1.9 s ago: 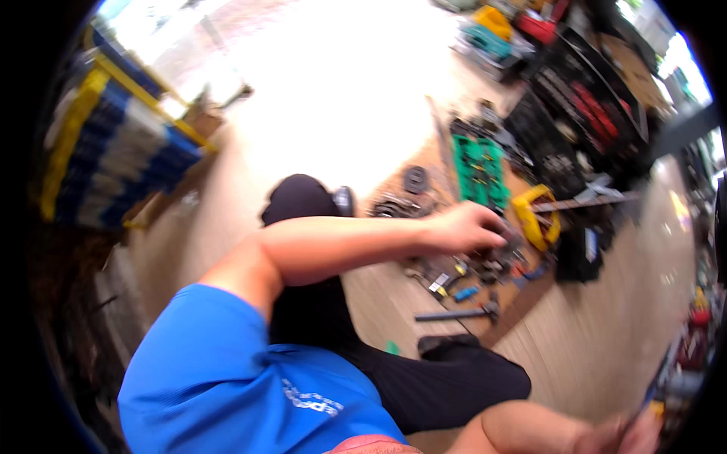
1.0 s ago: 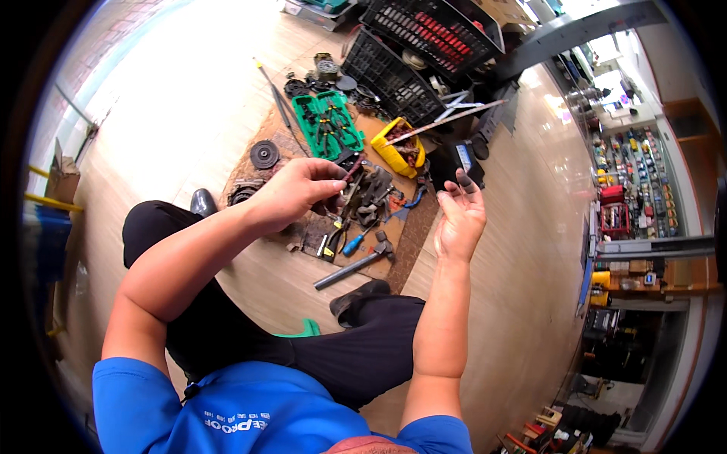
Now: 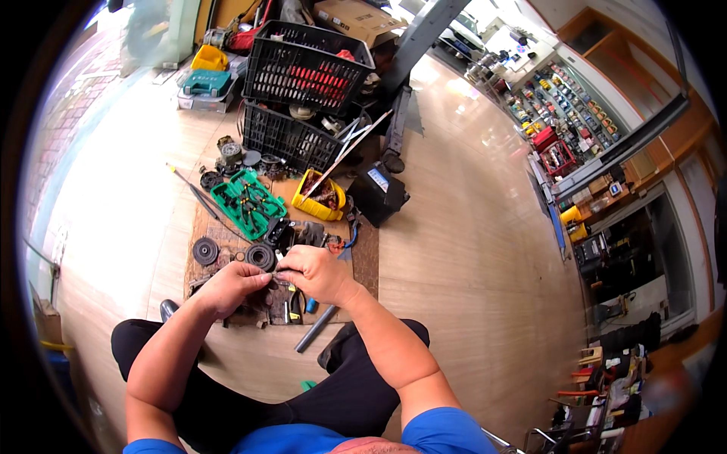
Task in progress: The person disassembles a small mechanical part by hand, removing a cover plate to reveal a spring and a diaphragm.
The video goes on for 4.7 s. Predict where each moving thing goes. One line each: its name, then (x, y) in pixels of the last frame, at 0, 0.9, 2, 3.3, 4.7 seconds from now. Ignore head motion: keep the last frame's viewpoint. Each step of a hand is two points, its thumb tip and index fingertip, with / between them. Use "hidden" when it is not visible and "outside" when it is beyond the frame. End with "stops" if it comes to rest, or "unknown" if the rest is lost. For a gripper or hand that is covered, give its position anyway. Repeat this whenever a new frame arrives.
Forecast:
left hand: (267, 276)/(271, 289) (265, 282)/(266, 281) (265, 276)/(262, 274) (273, 275)/(274, 268) (271, 278)/(271, 272)

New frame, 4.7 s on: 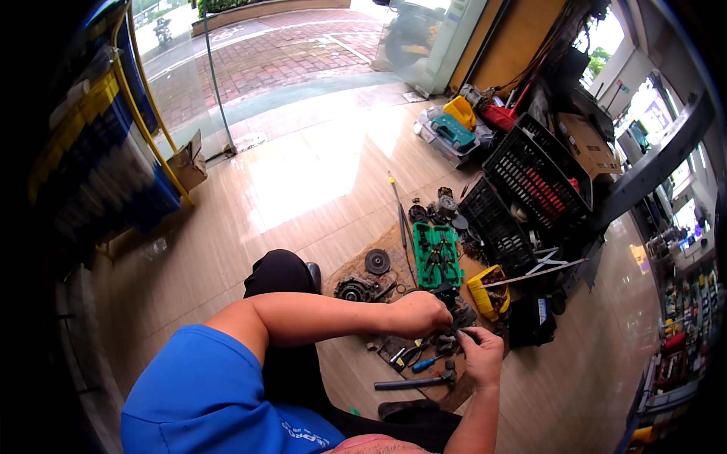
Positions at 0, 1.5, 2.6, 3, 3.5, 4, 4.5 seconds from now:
left hand: (441, 329)/(444, 325) (440, 332)/(442, 327) (434, 329)/(436, 327) (438, 332)/(436, 329) (432, 333)/(429, 329) stops

